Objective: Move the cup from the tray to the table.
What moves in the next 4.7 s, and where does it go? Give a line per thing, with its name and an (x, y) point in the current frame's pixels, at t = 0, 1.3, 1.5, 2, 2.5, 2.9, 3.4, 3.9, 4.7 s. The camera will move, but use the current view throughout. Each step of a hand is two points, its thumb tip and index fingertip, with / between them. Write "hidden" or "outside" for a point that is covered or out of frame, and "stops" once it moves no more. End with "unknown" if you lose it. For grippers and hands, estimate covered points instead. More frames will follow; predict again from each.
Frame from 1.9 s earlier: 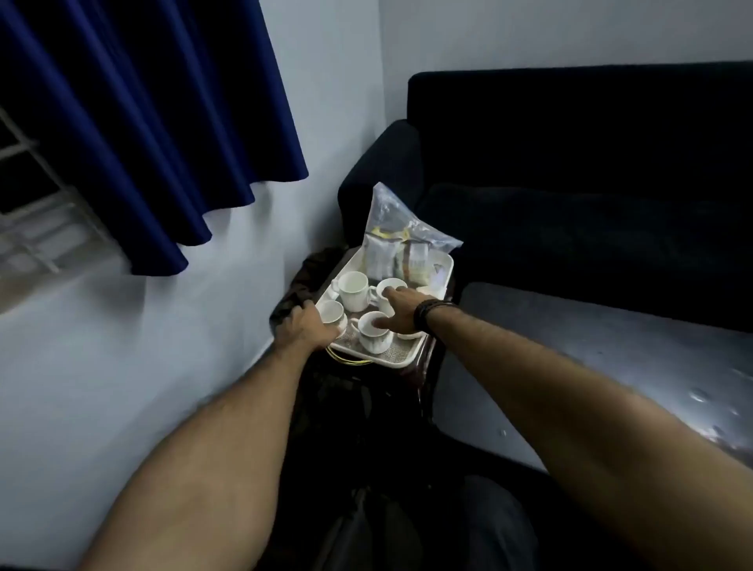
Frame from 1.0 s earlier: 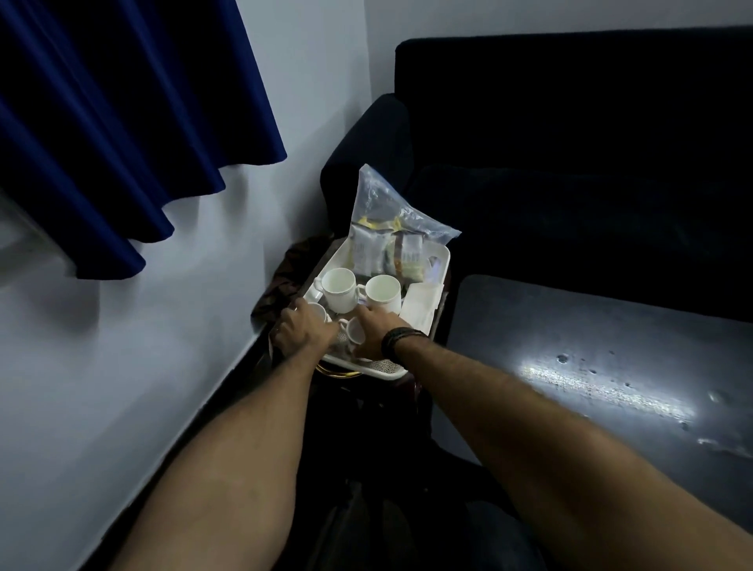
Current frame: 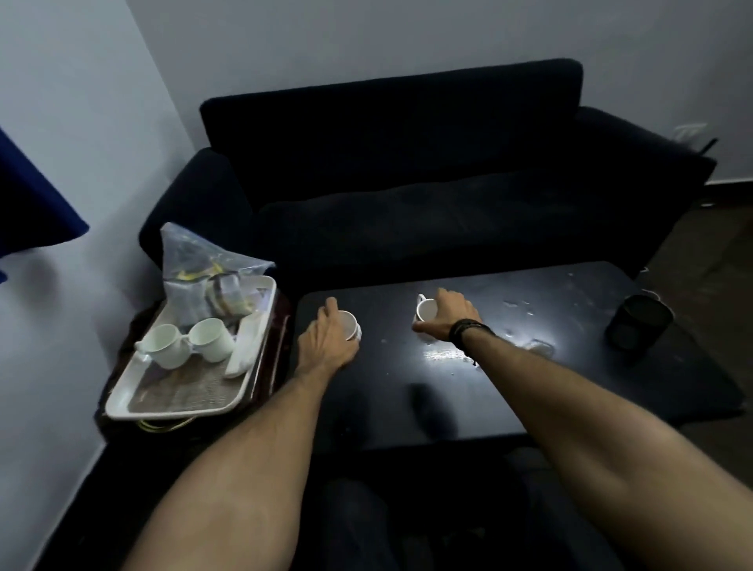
small white patterned cup: (349, 327) (429, 344) (429, 344) (422, 344) stops
small white patterned cup: (427, 311) (468, 335) (469, 335) (472, 342) stops
plain white mug: (165, 346) (165, 346) (165, 346) (165, 346) (165, 346) (165, 346) (164, 337) (168, 338) (335, 272)
plain white mug: (211, 339) (211, 339) (211, 339) (211, 339) (211, 339) (211, 339) (203, 339) (218, 320) (417, 249)
left hand: (361, 328)/(334, 308) (439, 349)/(420, 330) (439, 349)/(420, 329) (431, 359)/(404, 320) (323, 346)/(298, 315) (198, 362)/(171, 350) (187, 337)/(138, 332) (188, 345)/(150, 332) (342, 283)/(328, 260)
right hand: (413, 324)/(435, 305) (455, 345)/(480, 326) (457, 345)/(482, 327) (450, 317)/(482, 311) (346, 322)/(368, 305) (222, 343)/(240, 316) (205, 356)/(197, 317) (208, 340)/(222, 307) (405, 258)/(429, 235)

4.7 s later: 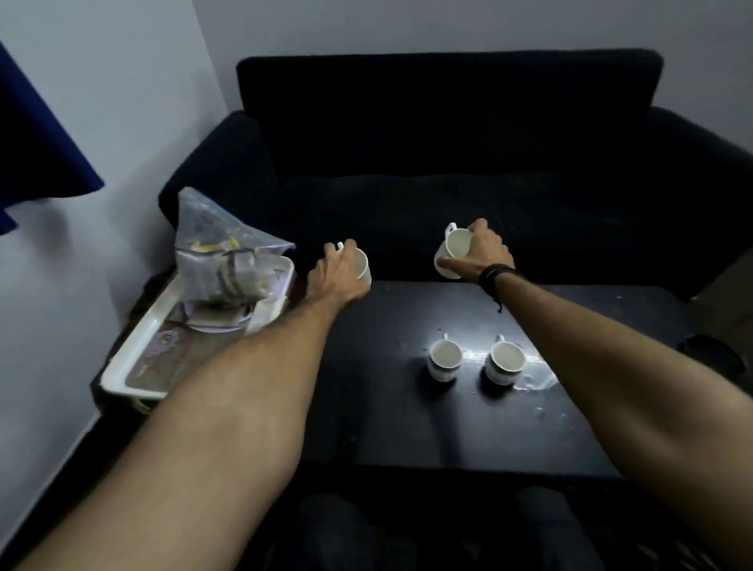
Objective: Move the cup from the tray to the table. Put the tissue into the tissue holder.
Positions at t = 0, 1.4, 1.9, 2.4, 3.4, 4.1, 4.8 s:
plain white mug: (359, 266) (443, 312) stops
plain white mug: (454, 251) (486, 311) stops
folded white tissues: (266, 312) (266, 312) (266, 312) (266, 312) (256, 324) (308, 279) (521, 295)
left hand: (365, 280)/(352, 251) (447, 325)/(443, 292) (448, 327)/(440, 287) (376, 308)/(359, 271) (227, 357)/(232, 369) (317, 290)/(309, 297) (478, 292)/(473, 285)
right hand: (440, 260)/(469, 237) (471, 320)/(499, 302) (466, 305)/(504, 297) (422, 280)/(449, 264) (235, 336)/(272, 337) (324, 298)/(331, 294) (539, 297)/(538, 288)

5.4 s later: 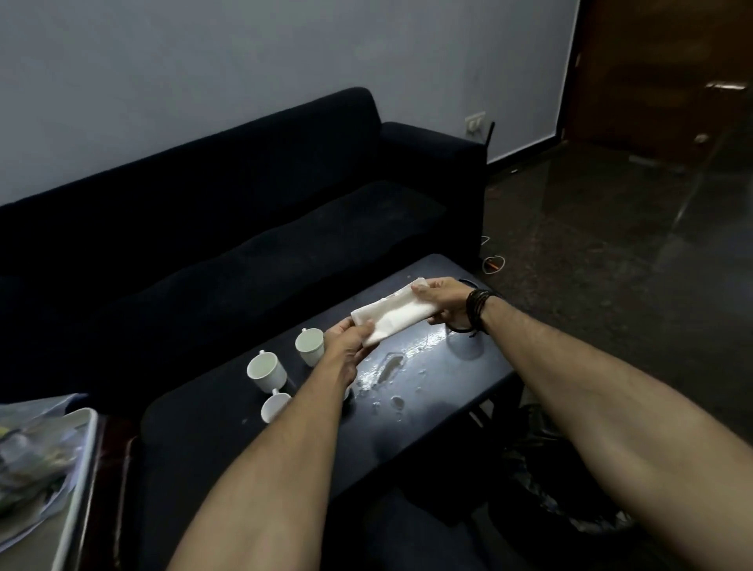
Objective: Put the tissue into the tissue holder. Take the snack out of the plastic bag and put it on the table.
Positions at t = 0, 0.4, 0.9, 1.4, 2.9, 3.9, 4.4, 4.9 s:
folded white tissues: (394, 311) (458, 286) (464, 281) (461, 285) stops
clear zip plastic bag: (33, 453) (33, 453) (33, 453) (33, 453) (33, 453) (33, 453) (33, 453) outside
left hand: (376, 325)/(372, 318) (420, 330)/(411, 325) (432, 338)/(416, 330) (429, 341)/(415, 332) (247, 399)/(216, 374) (38, 510)/(14, 518) (63, 528)/(26, 529) (62, 528)/(26, 527)
right hand: (410, 289)/(410, 296) (478, 273)/(466, 268) (480, 255)/(466, 261) (470, 267)/(458, 267) (247, 366)/(248, 327) (58, 492)/(75, 451) (13, 464)/(65, 431) (4, 448)/(26, 444)

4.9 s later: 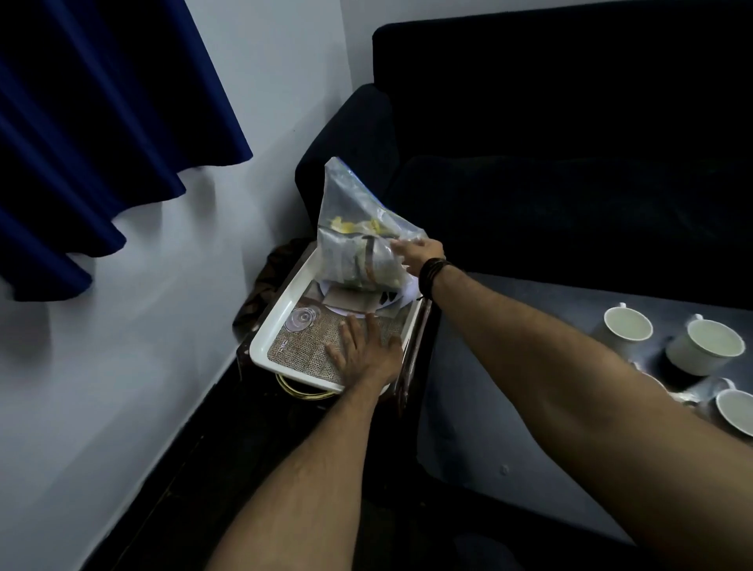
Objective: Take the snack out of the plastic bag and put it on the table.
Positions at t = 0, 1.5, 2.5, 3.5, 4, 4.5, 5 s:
clear zip plastic bag: (362, 235) (565, 390) (632, 421) (653, 449) (654, 449) (662, 459) (658, 474)
brown-striped snack packet: (376, 261) (602, 466) (626, 499) (648, 535) (653, 540) (650, 543) (634, 552)
white and yellow snack packets: (341, 250) (551, 384) (635, 437) (641, 468) (654, 457) (683, 487) (677, 489)
left hand: (393, 335)/(366, 312) (618, 369)/(554, 392) (608, 407)/(601, 408) (666, 438)/(665, 444) (682, 460)/(689, 480) (651, 444)/(634, 446) (653, 441)/(663, 452)
right hand: (389, 240)/(398, 247) (591, 444)/(593, 432) (703, 439)/(690, 401) (693, 470)/(697, 467) (704, 440)/(698, 443) (711, 461)/(710, 471) (678, 418)/(670, 392)

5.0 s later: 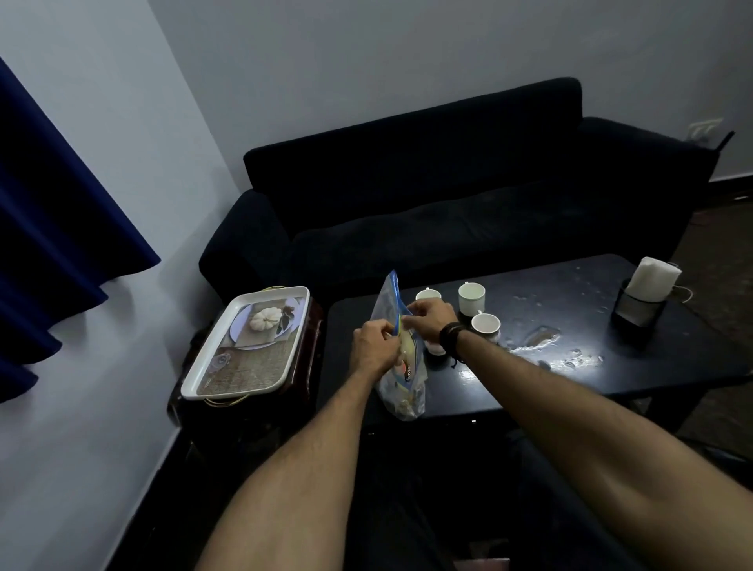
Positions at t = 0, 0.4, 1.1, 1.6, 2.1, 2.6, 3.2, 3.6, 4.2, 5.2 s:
clear zip plastic bag: (400, 350) (399, 353) (401, 355) (406, 351) (412, 355) (408, 356) (394, 342) (348, 324) (331, 336) (354, 341)
brown-striped snack packet: (404, 393) (403, 397) (405, 395) (407, 396) (408, 393) (402, 381) (381, 351) (335, 337) (384, 274) hidden
white and yellow snack packets: (404, 351) (401, 353) (404, 349) (408, 353) (405, 350) (406, 344) (391, 370) (347, 354) (342, 357) (348, 353)
left hand: (397, 337)/(398, 339) (377, 328)/(379, 335) (359, 321)/(358, 331) (373, 316)/(372, 329) (379, 314)/(379, 339) (367, 361)/(374, 381) (360, 355)/(382, 376) (362, 357)/(312, 345) (320, 367)/(315, 357) (357, 382)/(340, 360)
right hand: (403, 322)/(405, 313) (404, 322)/(401, 317) (436, 304)/(433, 308) (433, 298)/(439, 290) (423, 364)/(419, 355) (396, 347)/(402, 346) (387, 331)/(390, 323) (337, 308)/(340, 296) (396, 283)/(412, 261) (356, 314)/(361, 324)

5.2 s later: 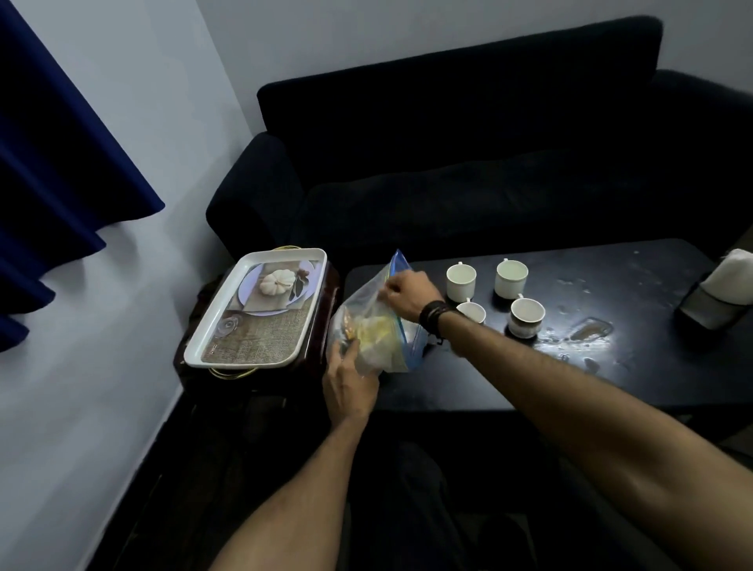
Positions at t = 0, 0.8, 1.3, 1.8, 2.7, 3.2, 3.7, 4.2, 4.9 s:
clear zip plastic bag: (379, 321) (386, 329) (390, 332) (395, 320) (375, 338) (347, 312) (352, 312) (352, 297) (466, 266)
white and yellow snack packets: (372, 334) (369, 331) (376, 323) (383, 316) (434, 275) (429, 256) (396, 285) stops
left hand: (380, 368)/(361, 341) (332, 331)/(342, 342) (349, 345)/(355, 350) (359, 349)/(363, 356) (439, 369)/(392, 321) (341, 343)/(331, 319) (339, 326)/(339, 313) (321, 284)/(338, 287) (475, 275)/(441, 263)
right hand: (384, 292)/(389, 303) (376, 329)/(379, 322) unknown

